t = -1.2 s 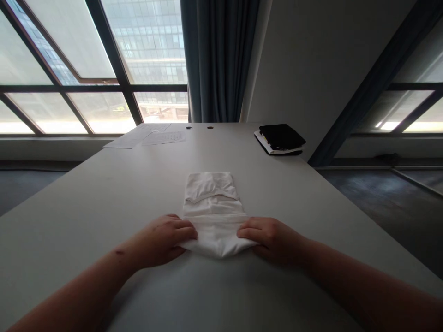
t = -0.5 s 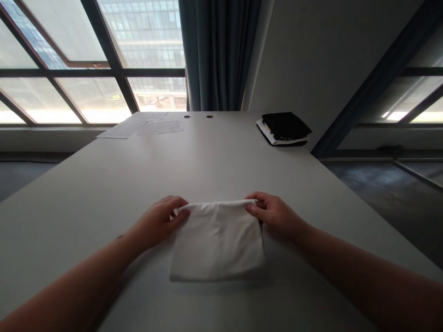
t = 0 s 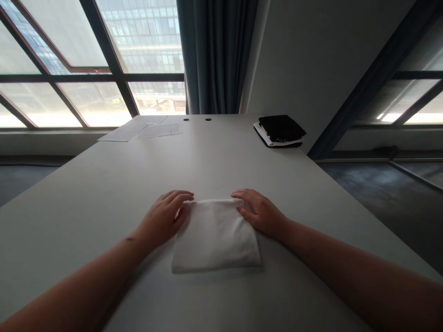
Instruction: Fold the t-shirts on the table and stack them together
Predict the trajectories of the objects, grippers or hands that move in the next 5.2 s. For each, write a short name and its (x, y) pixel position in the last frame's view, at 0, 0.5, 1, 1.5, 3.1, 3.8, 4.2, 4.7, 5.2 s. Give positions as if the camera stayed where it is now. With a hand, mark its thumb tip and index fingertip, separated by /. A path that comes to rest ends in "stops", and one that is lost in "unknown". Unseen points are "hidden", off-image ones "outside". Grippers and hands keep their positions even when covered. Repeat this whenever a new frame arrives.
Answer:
white t-shirt: (217, 234) (220, 241) (223, 243) (221, 229) (280, 123) stops
left hand: (187, 211)/(194, 204) (206, 224)/(209, 204) (226, 215)/(225, 206) (210, 197)/(208, 205) (205, 201)/(205, 204) (193, 192)/(194, 194) (182, 178)/(180, 179) (192, 173)/(188, 174) (200, 174)/(200, 169)
right hand: (238, 208)/(229, 201) (233, 209)/(243, 215) (237, 202)/(244, 210) (239, 224)/(226, 200) (281, 136)/(288, 130) (256, 162)/(255, 158) (232, 175)/(236, 165) (215, 183)/(223, 169) (216, 183)/(221, 170)

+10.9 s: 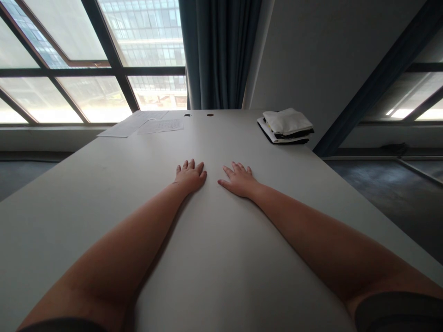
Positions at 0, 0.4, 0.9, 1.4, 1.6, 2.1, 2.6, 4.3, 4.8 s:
white t-shirt: (287, 121) (287, 121) (287, 121) (287, 121) (287, 121) (284, 120) (284, 119) (241, 172) (242, 171)
right hand: (218, 180)/(224, 167) (219, 180)/(224, 167) (244, 157)/(249, 152) (261, 144)/(269, 142) (263, 143)/(271, 142) (269, 142)/(272, 141) (272, 138)/(274, 139) (240, 219)/(244, 226) (241, 219)/(244, 225)

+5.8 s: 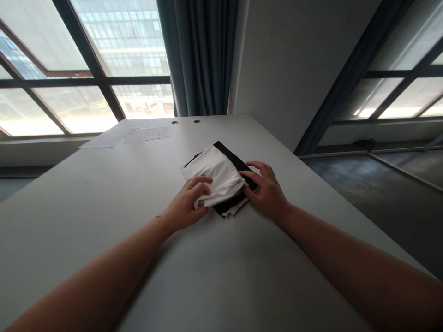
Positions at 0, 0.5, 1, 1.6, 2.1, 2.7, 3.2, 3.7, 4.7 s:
white t-shirt: (215, 175) (201, 182) (209, 192) (200, 191) (108, 179) (108, 178) (101, 170) (92, 162) (92, 162)
sheer black t-shirt: (234, 164) (234, 164) (234, 164) (234, 164) (234, 164) (234, 164) (234, 164) (214, 173) (210, 232)
left hand: (205, 205)/(210, 201) (168, 195)/(165, 193) (177, 202)/(171, 206) (180, 195)/(167, 202) (106, 178)/(105, 171) (125, 184)/(109, 178) unknown
right hand: (243, 183)/(240, 175) (231, 201)/(226, 198) (253, 185)/(250, 186) (255, 182)/(253, 185) (237, 196)/(236, 198) (237, 196)/(236, 199) (231, 207)/(218, 197) (229, 204)/(227, 183) (234, 197)/(234, 195)

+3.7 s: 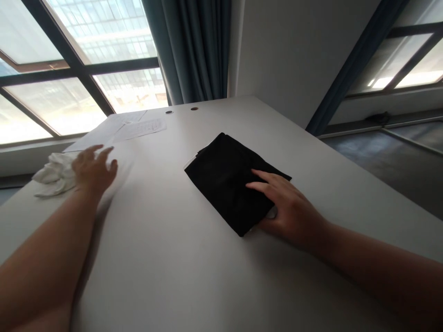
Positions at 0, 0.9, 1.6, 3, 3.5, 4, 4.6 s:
sheer black t-shirt: (234, 181) (226, 274) (190, 189) hidden (73, 179) stops
black t-shirt with yellow and white print: hidden (240, 181) (240, 181) (240, 181) (240, 181) (243, 174) (215, 184)
left hand: (119, 159)/(111, 147) (206, 238)/(206, 223) (103, 192)/(103, 186) unknown
right hand: (251, 213)/(246, 187) (261, 209)/(261, 206) (287, 170)/(285, 174) (277, 247)/(269, 250) unknown

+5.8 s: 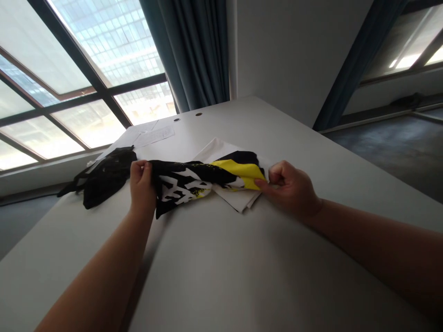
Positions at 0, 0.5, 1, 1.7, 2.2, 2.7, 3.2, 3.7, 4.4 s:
black t-shirt with yellow and white print: (204, 180) (208, 211) (212, 208) (204, 194) (106, 155) (113, 171) (113, 176) stops
white t-shirt: (223, 152) (223, 152) (223, 152) (223, 152) (223, 152) (227, 166) (239, 170) (238, 208) (253, 198)
left hand: (151, 163)/(149, 168) (198, 208)/(199, 204) (205, 208)/(208, 206) (181, 179)/(179, 178) (53, 132)/(50, 129) (134, 174)/(119, 170) (219, 183)/(219, 177) (212, 177)/(207, 185) (245, 241)/(253, 224)
right hand: (256, 180)/(276, 181) (252, 192)/(248, 192) (255, 213)/(262, 221) (252, 216)/(245, 220) (245, 207)/(237, 210) (244, 197)/(233, 190) (262, 169)/(269, 189) (261, 158)/(262, 169) (263, 161)/(269, 162)

